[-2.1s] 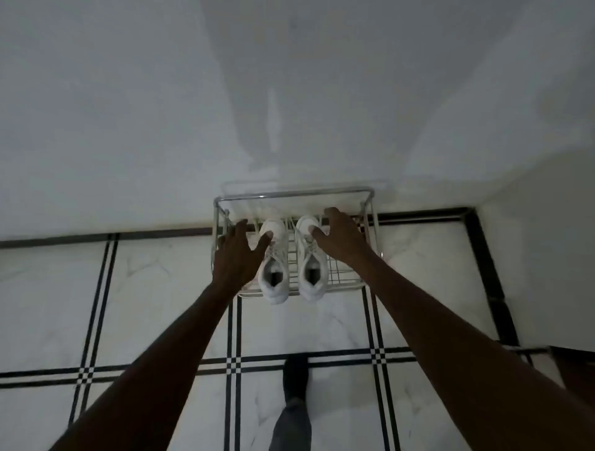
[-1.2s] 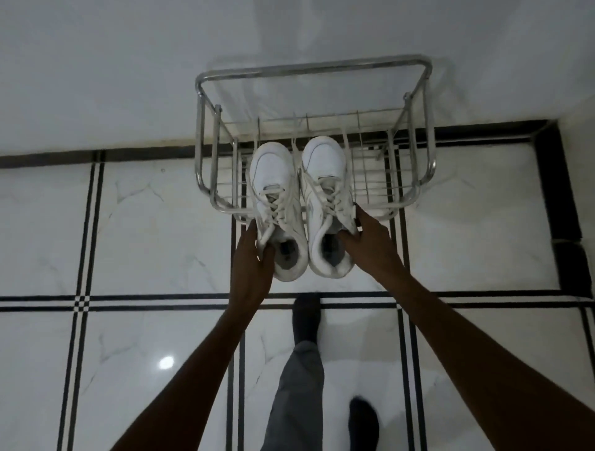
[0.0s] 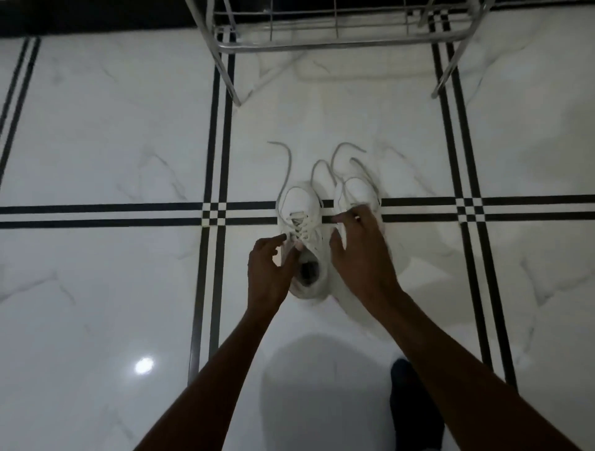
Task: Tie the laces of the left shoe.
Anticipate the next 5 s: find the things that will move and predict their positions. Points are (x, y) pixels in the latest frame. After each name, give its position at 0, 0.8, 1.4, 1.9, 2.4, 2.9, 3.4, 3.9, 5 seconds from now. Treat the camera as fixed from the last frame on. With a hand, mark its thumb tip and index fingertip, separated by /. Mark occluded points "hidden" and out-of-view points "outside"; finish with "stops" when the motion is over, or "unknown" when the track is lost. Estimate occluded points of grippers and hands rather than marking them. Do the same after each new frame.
white left sneaker: (303, 242) (294, 255) (291, 266) (289, 277) (292, 270) (291, 267) (292, 263) (291, 260) (288, 265)
left hand: (299, 246)/(286, 236) (279, 239)/(274, 245) (276, 241)/(276, 247) (267, 216)/(285, 232) (268, 223)/(267, 207) (208, 225)/(219, 246) (273, 253)/(277, 248) (240, 266)/(247, 254) (256, 268)/(259, 266)
right hand: (335, 231)/(339, 220) (305, 235)/(308, 233) (294, 230)/(294, 232) (270, 240)/(291, 256) (292, 227)/(293, 220) (318, 218)/(330, 229) (309, 246)/(305, 248) (322, 254)/(318, 250) (312, 252)/(307, 256)

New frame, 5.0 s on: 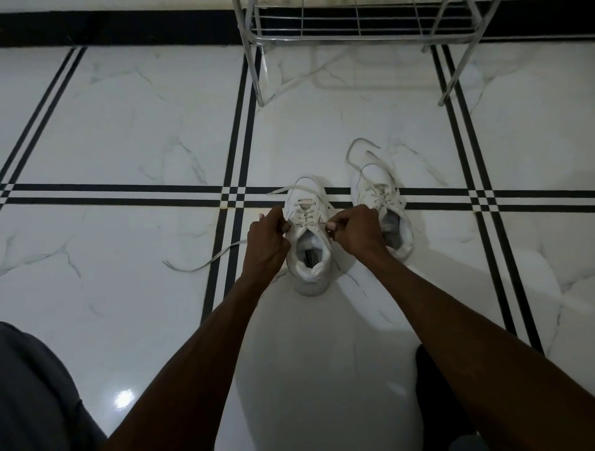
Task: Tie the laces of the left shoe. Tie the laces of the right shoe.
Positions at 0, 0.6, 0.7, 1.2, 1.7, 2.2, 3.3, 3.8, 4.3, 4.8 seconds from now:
white left sneaker: (309, 236) (306, 236) (306, 235) (311, 231) (311, 232) (310, 232) (306, 234) (310, 233) (269, 226) (317, 217)
left hand: (276, 238)/(282, 231) (279, 182)/(292, 196) (285, 183)/(297, 192) (295, 197)/(309, 180) (296, 200)/(288, 180) (290, 202)/(298, 185) (261, 234)/(267, 229) (316, 233)/(299, 216) (262, 234)/(258, 217) (335, 214)/(332, 202)
right hand: (333, 225)/(328, 230) (324, 171)/(315, 183) (319, 177)/(307, 179) (312, 192)/(314, 191) (309, 192)/(306, 192) (313, 203)/(313, 201) (356, 217)/(355, 221) (318, 240)/(320, 221) (272, 238)/(281, 214) (386, 193)/(389, 192)

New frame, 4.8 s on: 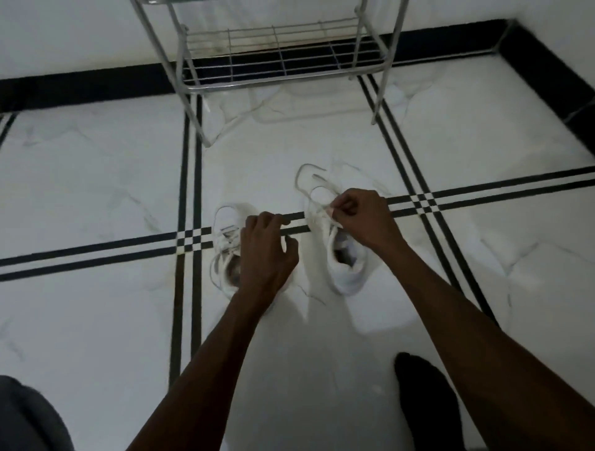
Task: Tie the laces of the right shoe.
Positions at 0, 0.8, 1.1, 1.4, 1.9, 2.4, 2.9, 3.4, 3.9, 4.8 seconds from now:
white right sneaker: (338, 242) (311, 259) stops
left hand: (288, 243)/(285, 231) (309, 242)/(298, 245) (292, 243)/(290, 247) (294, 214)/(296, 223) (303, 209)/(312, 232) (295, 206)/(289, 203) (242, 224)/(235, 230) (277, 251)/(296, 238) (270, 263)/(280, 245) (288, 217)/(297, 235)
right hand: (332, 215)/(335, 213) (309, 237)/(314, 233) (321, 232)/(325, 233) (311, 216)/(310, 215) (307, 235)/(322, 240) (313, 217)/(316, 210) (342, 233)/(348, 238) (324, 248)/(321, 244) (336, 263)/(334, 256) (331, 208)/(318, 223)

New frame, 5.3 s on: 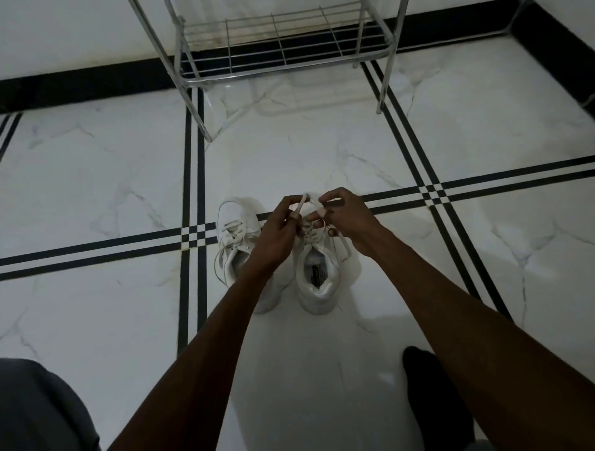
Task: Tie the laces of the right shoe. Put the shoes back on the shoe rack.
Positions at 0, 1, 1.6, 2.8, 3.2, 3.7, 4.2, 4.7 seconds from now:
white left sneaker: (238, 251) (238, 251) (238, 251) (238, 251) (223, 261) (234, 185) hidden hidden
white right sneaker: (316, 255) (316, 255) (314, 254) (315, 254) (313, 252) (299, 224) outside outside
left hand: (296, 211)/(309, 201) (291, 216)/(296, 208) (265, 255)/(276, 248) (277, 251)/(287, 251) (244, 250)/(238, 254) (238, 238)/(240, 229) outside outside
right hand: (317, 212)/(319, 203) (308, 219)/(311, 215) (357, 237)/(364, 245) (335, 245)/(332, 236) (314, 265)/(323, 240) (304, 229)/(311, 219) outside outside

